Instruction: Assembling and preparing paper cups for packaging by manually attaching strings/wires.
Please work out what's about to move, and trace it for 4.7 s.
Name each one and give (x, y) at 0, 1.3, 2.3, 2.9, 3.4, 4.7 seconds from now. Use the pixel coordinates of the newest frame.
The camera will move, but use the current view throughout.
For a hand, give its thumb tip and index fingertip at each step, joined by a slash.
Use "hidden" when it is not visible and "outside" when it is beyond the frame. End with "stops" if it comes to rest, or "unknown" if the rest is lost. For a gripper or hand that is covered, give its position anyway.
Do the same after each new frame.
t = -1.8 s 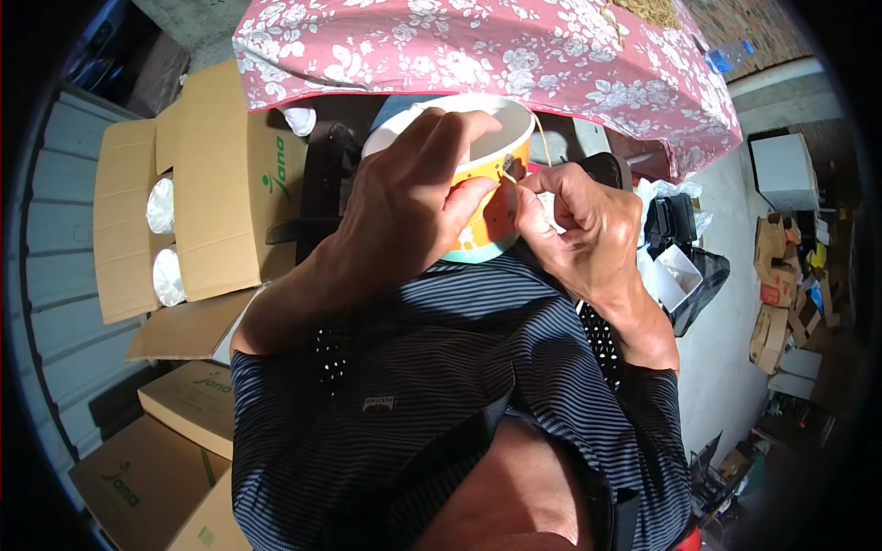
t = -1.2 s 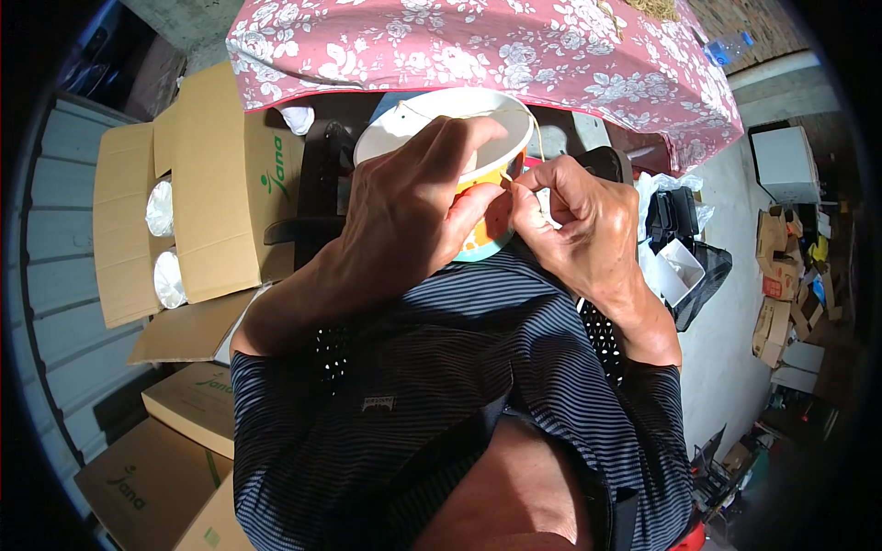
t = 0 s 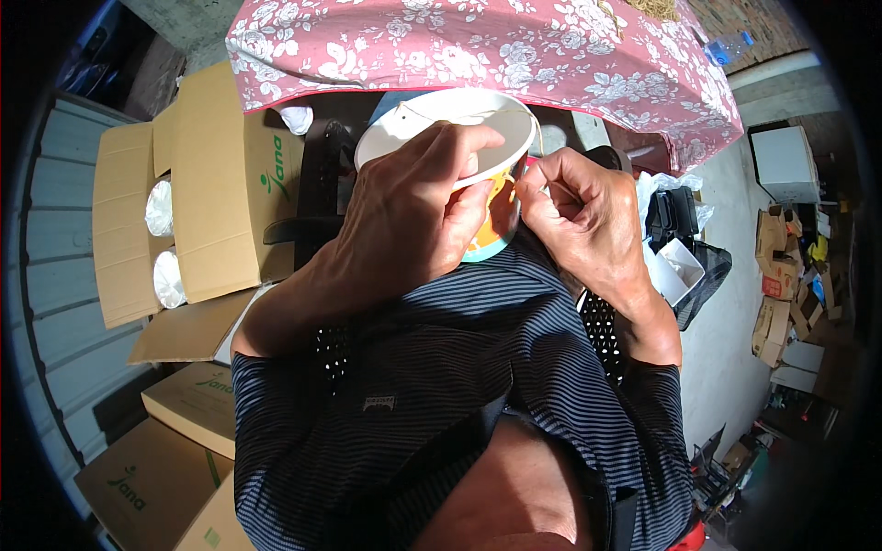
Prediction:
orange paper cup: (462, 168) (453, 180) (455, 182) (459, 182) (473, 179) (481, 161)
tan twine string: (537, 172) (536, 188) (507, 177) (513, 154) (514, 153) (559, 190)
left hand: (481, 187)/(488, 143) (483, 175)/(496, 172) (470, 163)/(472, 168) (477, 150)/(497, 134) (501, 149)/(497, 148) (547, 199)/(537, 215)
right hand: (528, 189)/(535, 197) (520, 191)/(527, 196) (521, 200)/(516, 160) (520, 168)/(515, 174) (508, 160)/(510, 188) (588, 176)/(579, 166)

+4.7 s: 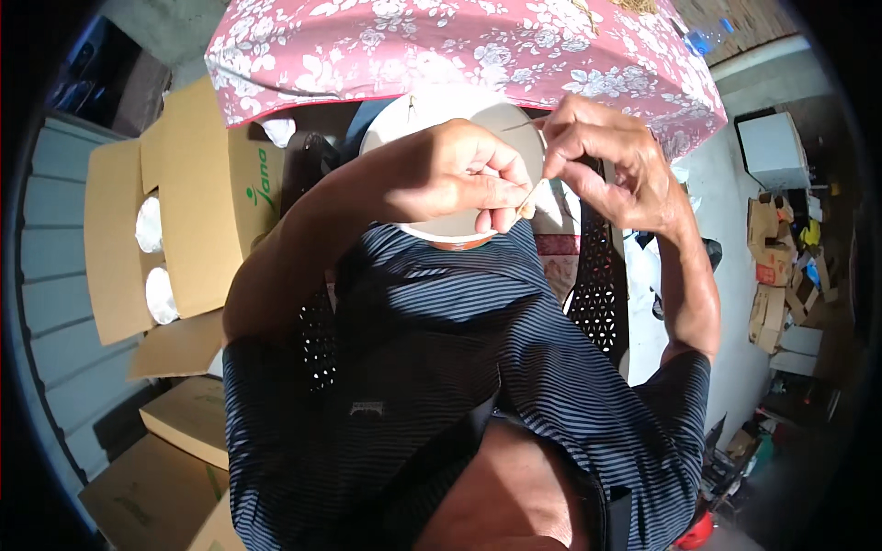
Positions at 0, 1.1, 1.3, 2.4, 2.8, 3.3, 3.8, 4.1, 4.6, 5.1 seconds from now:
orange paper cup: (452, 165) (473, 161) (498, 172) (518, 154) (533, 158) (537, 158) (536, 160) stops
tan twine string: (532, 190) (563, 171) (555, 159) (564, 179) (569, 181) (583, 177) (572, 189) (570, 183) (565, 193) (568, 185)
left hand: (520, 200)/(512, 217) (512, 150)/(514, 147) (523, 147)/(523, 141) (552, 187)/(561, 158) (562, 197)/(574, 166) (565, 187)/(574, 169) (560, 190)/(563, 186) (559, 183)/(558, 177) (552, 186)/(553, 180) (559, 181)/(558, 173)
right hand: (562, 174)/(552, 165) (570, 169)/(556, 138) (540, 177)/(545, 133) (572, 216)/(571, 210) (580, 197)/(582, 201) (595, 185)/(585, 182) (573, 200)/(569, 205) (571, 200)/(567, 197) (575, 200)/(564, 198) (574, 193)/(566, 190)

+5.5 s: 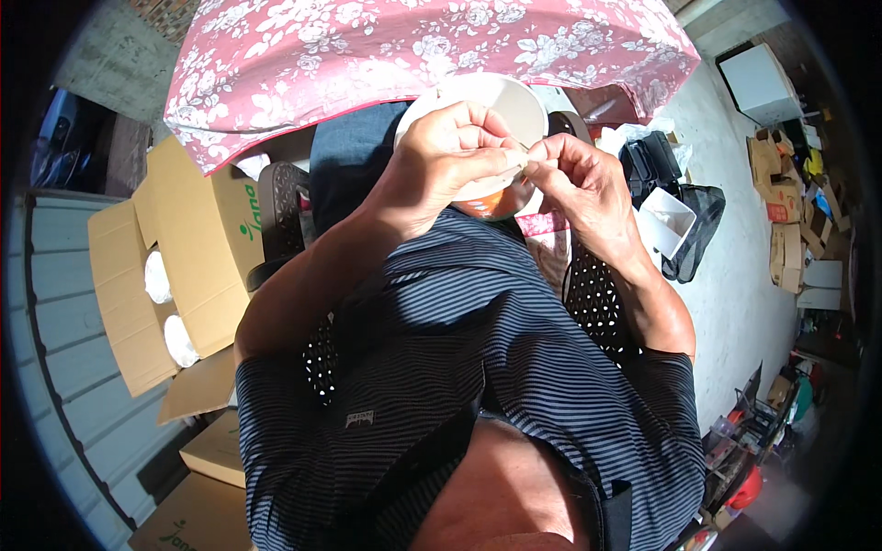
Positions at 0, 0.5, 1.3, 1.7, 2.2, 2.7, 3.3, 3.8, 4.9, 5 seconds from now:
tan twine string: (524, 157) (526, 159) (529, 160) (527, 158) (529, 155) (532, 160) (529, 168) (531, 175) (536, 167) (535, 167)
left hand: (513, 154)/(511, 141) (506, 149)/(506, 137) (518, 165)/(507, 141) (511, 157)/(506, 139) (510, 163)/(509, 144) (510, 165)/(511, 146) (513, 163)/(509, 148) (516, 170)/(514, 155) (511, 177)/(517, 160) (510, 180)/(517, 165)
right hand: (530, 166)/(525, 168) (530, 176)/(537, 168) (537, 167)/(537, 170) (539, 155)/(530, 162) (545, 156)/(531, 160) (559, 145)/(537, 156) (548, 157)/(532, 170) (545, 163)/(533, 177) (556, 157)/(545, 171) (556, 156)/(543, 171)

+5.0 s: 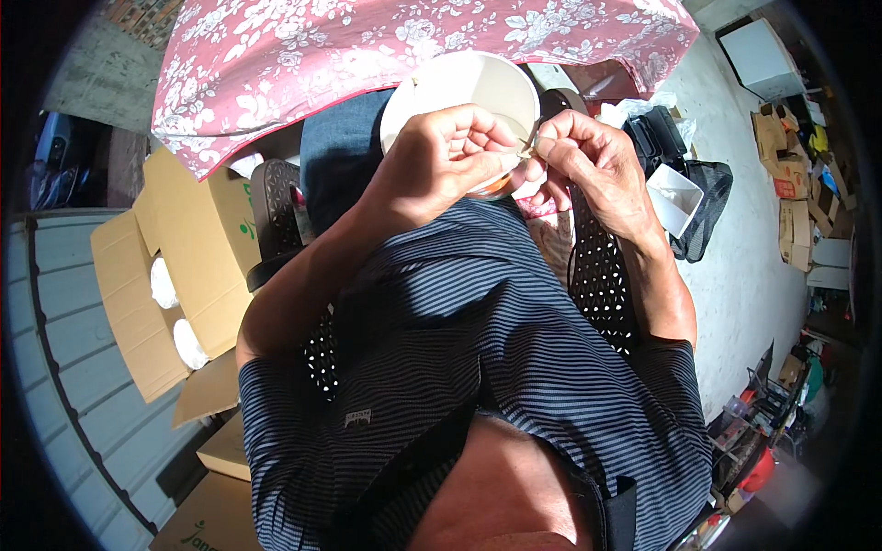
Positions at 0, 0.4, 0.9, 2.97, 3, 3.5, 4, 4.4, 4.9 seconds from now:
orange paper cup: (462, 123) (460, 121) (461, 121) (501, 161) (502, 159) (506, 144) (341, 1) hidden hidden
tan twine string: (528, 147) (523, 147) (523, 148) (548, 148) (554, 146) outside outside hidden hidden
left hand: (502, 163)/(509, 146) (509, 160)/(508, 153) (510, 150)/(513, 154) (511, 149)/(506, 135) (503, 150)/(499, 136) (447, 130)/(442, 123) outside (215, 8)/(204, 2) unknown
right hand: (548, 135)/(536, 152) (548, 136)/(532, 139) (539, 146)/(529, 146) (563, 138)/(568, 116) (570, 140)/(578, 116) (601, 192)/(626, 160) (413, 47)/outside unknown

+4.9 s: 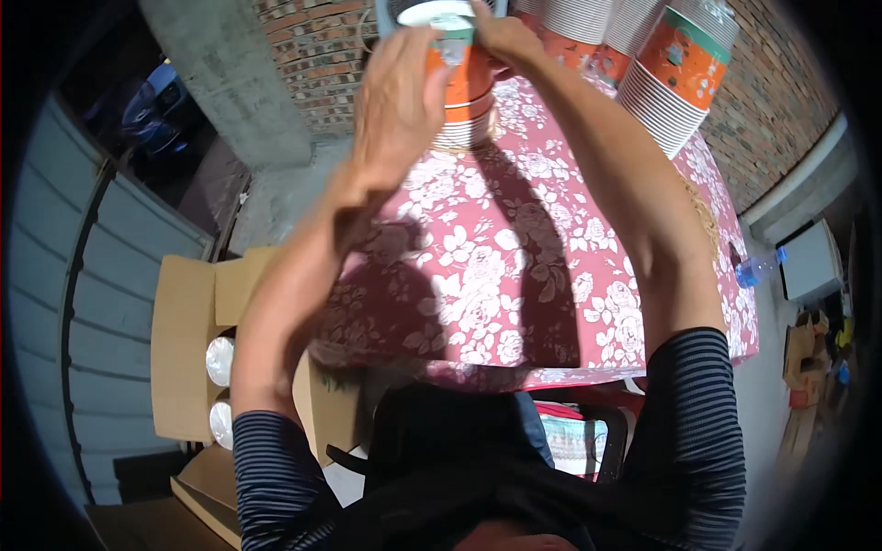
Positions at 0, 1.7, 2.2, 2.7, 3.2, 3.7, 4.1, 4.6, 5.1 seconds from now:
orange paper cup: (452, 58) (448, 92) stops
orange paper cup: hidden hidden (506, 236) (531, 247) (532, 245) (534, 241) (542, 250) stops
tan twine string: hidden (661, 307) (661, 307) (675, 285) (671, 282) (668, 284) (651, 342) (595, 429) (560, 433)
left hand: (434, 69)/(426, 36) (673, 91)/(636, 46) (536, 282)/(552, 268) (554, 309)/(564, 296) (557, 318)/(559, 303) (561, 314)/(562, 299) (597, 404)/(622, 387) (561, 492)/(562, 489) (529, 464)/(539, 459)

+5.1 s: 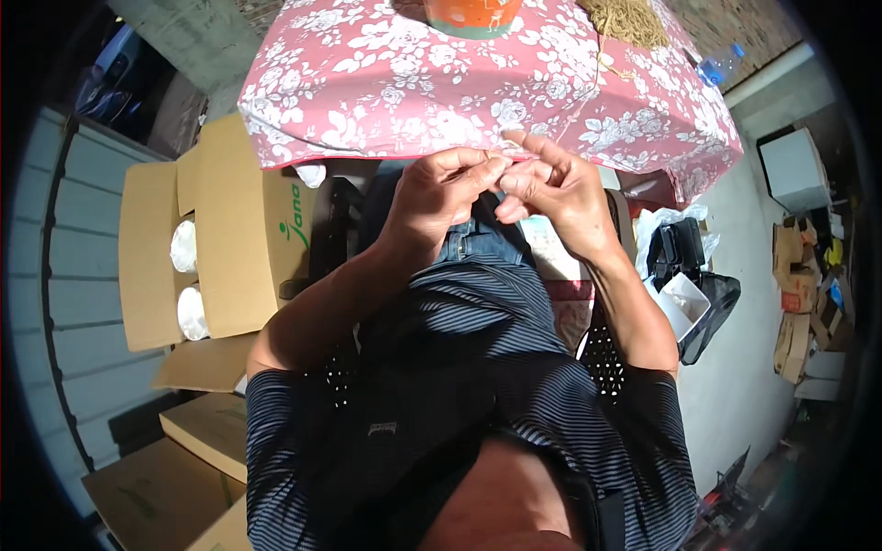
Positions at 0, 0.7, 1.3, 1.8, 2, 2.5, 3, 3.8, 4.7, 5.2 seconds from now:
orange paper cup: (473, 12) (473, 12) (473, 12) outside outside outside outside outside outside outside
tan twine string: (531, 156) (474, 125) (521, 96) (568, 30) outside outside outside (503, 11) (512, 22) (514, 9)
left hand: (494, 164)/(508, 168) (467, 134)/(479, 142) (504, 77)/(509, 71) outside outside outside outside outside outside outside
right hand: (505, 179)/(507, 142) (473, 144)/(468, 119) (526, 93)/(514, 95) (571, 16)/(565, 15) outside outside outside outside outside/(511, 1) outside

